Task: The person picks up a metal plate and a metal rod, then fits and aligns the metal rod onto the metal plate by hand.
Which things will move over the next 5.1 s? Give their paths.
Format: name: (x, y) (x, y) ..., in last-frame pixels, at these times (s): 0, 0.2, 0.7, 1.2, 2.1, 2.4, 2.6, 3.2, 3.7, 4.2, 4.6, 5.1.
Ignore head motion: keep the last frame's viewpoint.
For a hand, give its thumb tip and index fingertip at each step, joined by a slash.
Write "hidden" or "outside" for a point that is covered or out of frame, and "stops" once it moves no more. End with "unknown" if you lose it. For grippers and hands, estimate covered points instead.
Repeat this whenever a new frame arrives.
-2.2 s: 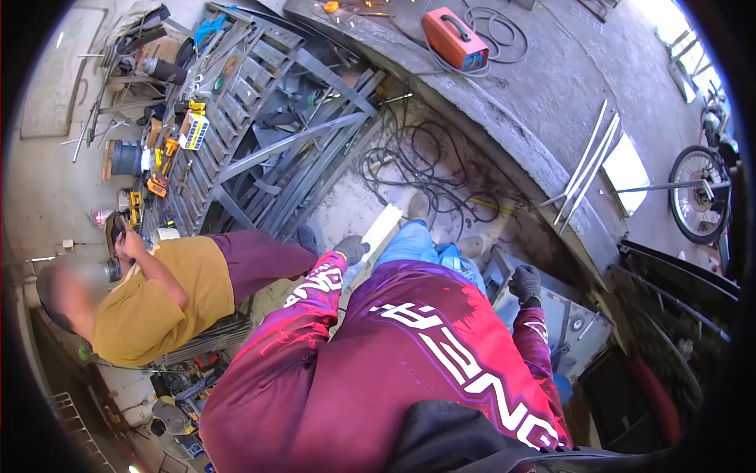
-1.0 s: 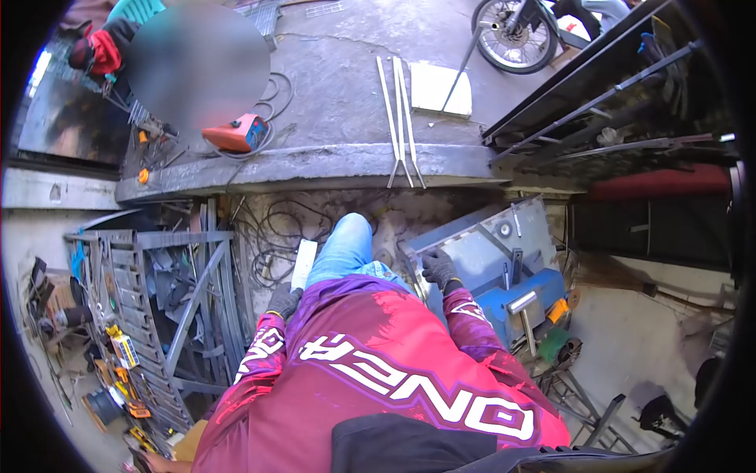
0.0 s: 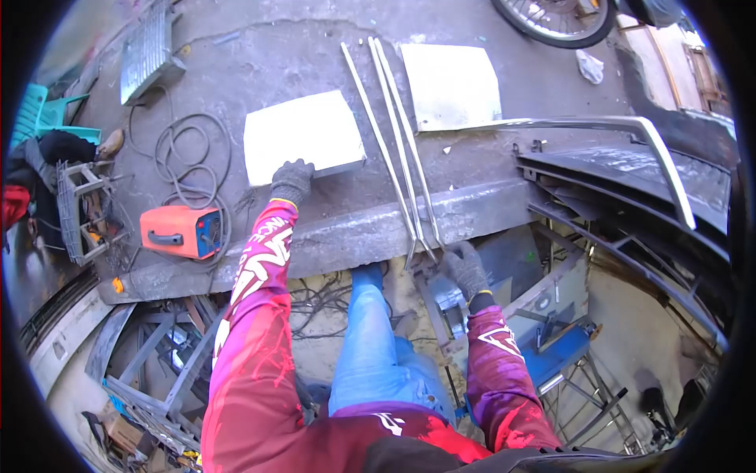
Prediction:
square metal plate: (304, 136) (310, 146) (321, 150) (320, 148) (312, 148) stops
metal rod with bent end: (384, 148) (384, 148) (384, 148) (385, 153) (409, 213) (408, 328) (414, 332) (309, 301) (352, 329) (367, 328) (368, 345) (375, 331)
left hand: (304, 178)/(308, 171) (319, 193)/(323, 188) (305, 196)/(300, 195) (301, 199)/(295, 204) (373, 350)/(369, 342) (417, 383)/(400, 352) (414, 383)/(382, 353) (336, 342)/(328, 326) (342, 369)/(334, 363) (367, 366)/(357, 359) unknown
right hand: (447, 255)/(449, 251) (434, 239)/(438, 235) (416, 249)/(422, 243) (405, 253)/(414, 253) (452, 361)/(457, 352) (465, 445)/(473, 436) (466, 450)/(477, 442) outside/(398, 470) (431, 434)/(420, 416) (472, 422)/(455, 410) (486, 412)/(471, 401) (488, 409)/(475, 395)

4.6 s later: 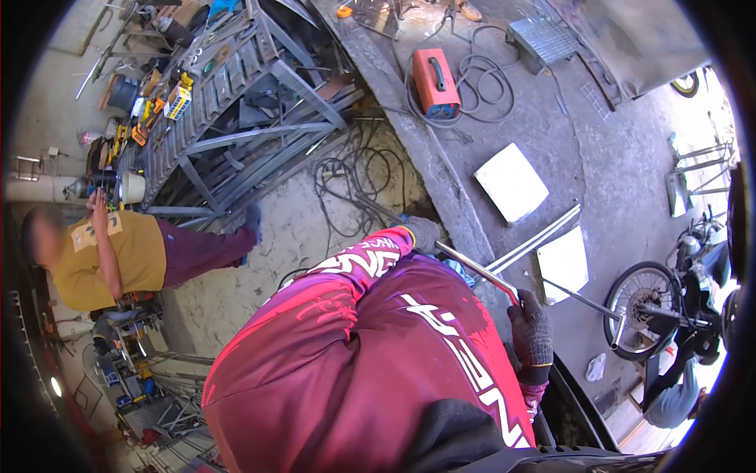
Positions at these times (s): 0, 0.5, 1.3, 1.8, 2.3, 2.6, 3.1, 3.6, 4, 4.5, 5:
metal rod with bent end: (442, 246) (441, 250) (439, 248) (483, 251) (521, 262) (528, 256) (531, 242) (533, 235) (531, 230) (530, 223) (530, 222)
right hand: (516, 309)/(522, 295) (512, 312)/(519, 299) (514, 306)/(520, 293) (545, 332)/(552, 320) (550, 319)/(561, 312) (550, 279)/(565, 271) (547, 245)/(558, 240) (546, 222)/(556, 212) (542, 211)/(553, 201) (538, 205)/(546, 198) (525, 207)/(529, 191)

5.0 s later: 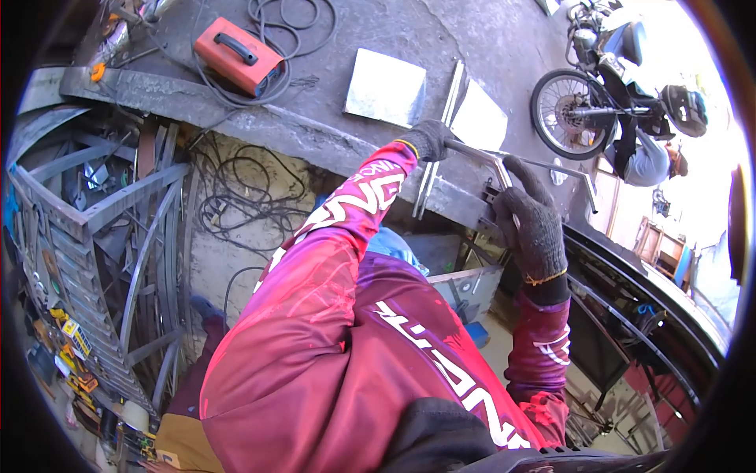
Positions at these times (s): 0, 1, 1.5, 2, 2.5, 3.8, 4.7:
metal rod with bent end: (461, 148) (520, 154) (518, 144) (517, 135) (509, 162) (534, 150) (404, 113)
left hand: (448, 153)/(443, 148) (506, 160)/(512, 142) (462, 85)/(461, 73) (504, 134)/(512, 120) (523, 139)/(528, 127) (542, 146)/(530, 146) (437, 135)/(423, 107)
right hand: (506, 212)/(500, 188) (529, 166)/(529, 153) (487, 96)/(490, 91) (528, 149)/(526, 135) (547, 163)/(551, 147) (470, 199)/(466, 194) (383, 100)/(384, 100)

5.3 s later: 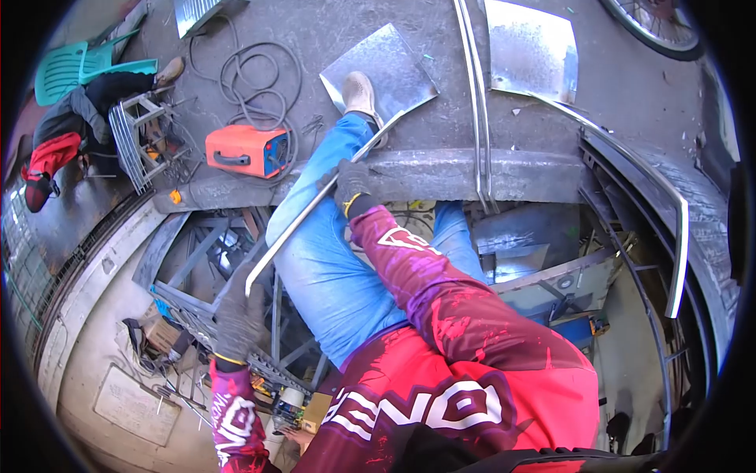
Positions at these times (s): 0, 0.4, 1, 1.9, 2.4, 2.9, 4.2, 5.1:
metal rod with bent end: (317, 199) (363, 210) (361, 227) (369, 291) (373, 319) (349, 214) (328, 100) (288, 84)
left hand: (257, 286)/(252, 269) (363, 297)/(368, 271) (337, 271)/(355, 258) (376, 332)/(373, 340) (362, 310)/(361, 299) (270, 339)/(258, 313) (312, 259)/(291, 241) (251, 380)/(260, 373)
right hand: (336, 163)/(340, 164) (382, 137)/(380, 149) (394, 140)/(393, 142) (505, 226)/(503, 212) (523, 262)/(521, 249) (381, 250)/(391, 191) (293, 79)/(319, 67) (474, 304)/(467, 305)

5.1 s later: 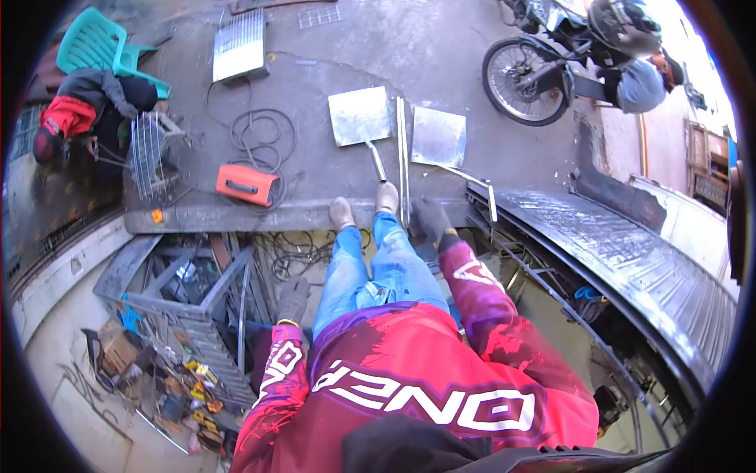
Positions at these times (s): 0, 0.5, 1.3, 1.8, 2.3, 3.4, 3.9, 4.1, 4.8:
square metal plate: (360, 116) (360, 116) (360, 116) (360, 116) (360, 116) (360, 116) (360, 116) (360, 116) (367, 143)
metal rod with bent end: (373, 151) (365, 139) (370, 151) (380, 168) (382, 170) (384, 169) (385, 171) (382, 166) (373, 184)
left hand: (307, 286)/(309, 287) (308, 300)/(309, 302) (312, 275)/(313, 279) (319, 284)/(320, 289) (313, 274)/(313, 278) (320, 277)/(320, 279) (318, 277)/(319, 279) (319, 278)/(318, 280) (353, 229)/(354, 236)
right hand: (415, 201)/(412, 212) (365, 170)/(367, 159) (372, 181)/(376, 177) (376, 190)/(378, 194) (381, 191)/(382, 193) (389, 190)/(389, 195) (388, 183)/(388, 192) (380, 190)/(388, 196) (372, 221)/(369, 211)

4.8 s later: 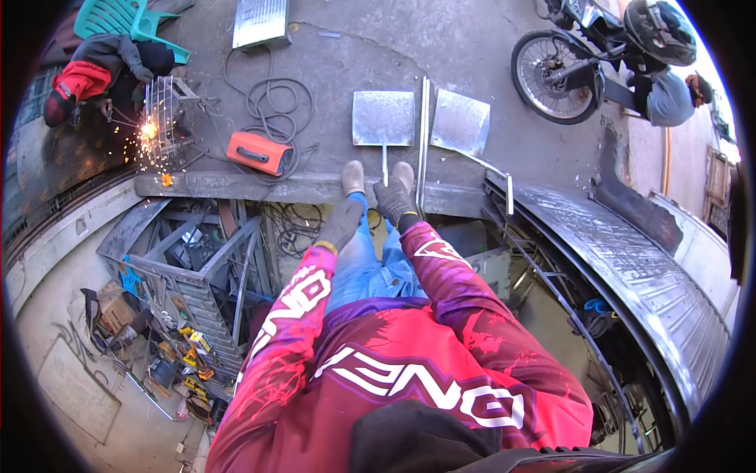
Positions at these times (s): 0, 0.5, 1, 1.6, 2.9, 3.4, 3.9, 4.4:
square metal plate: (384, 118) (387, 121) (384, 136) stops
metal rod with bent end: (385, 160) (378, 157) (346, 171) (336, 147) (334, 138) (337, 140) (311, 138) (309, 139)
left hand: (358, 204)/(359, 213) (380, 169)/(376, 173) (333, 197)/(323, 192) (310, 159)/(301, 156) (306, 146)/(302, 139) (312, 149)/(303, 144) (276, 140)/(275, 138) (274, 127)/(264, 124)
right hand: (380, 199)/(378, 188) (444, 244)/(444, 238) (453, 259)/(452, 256) (431, 293)/(431, 289) (421, 287)/(421, 283) (424, 283)/(424, 279) (429, 282)/(429, 277) (430, 284)/(430, 280)

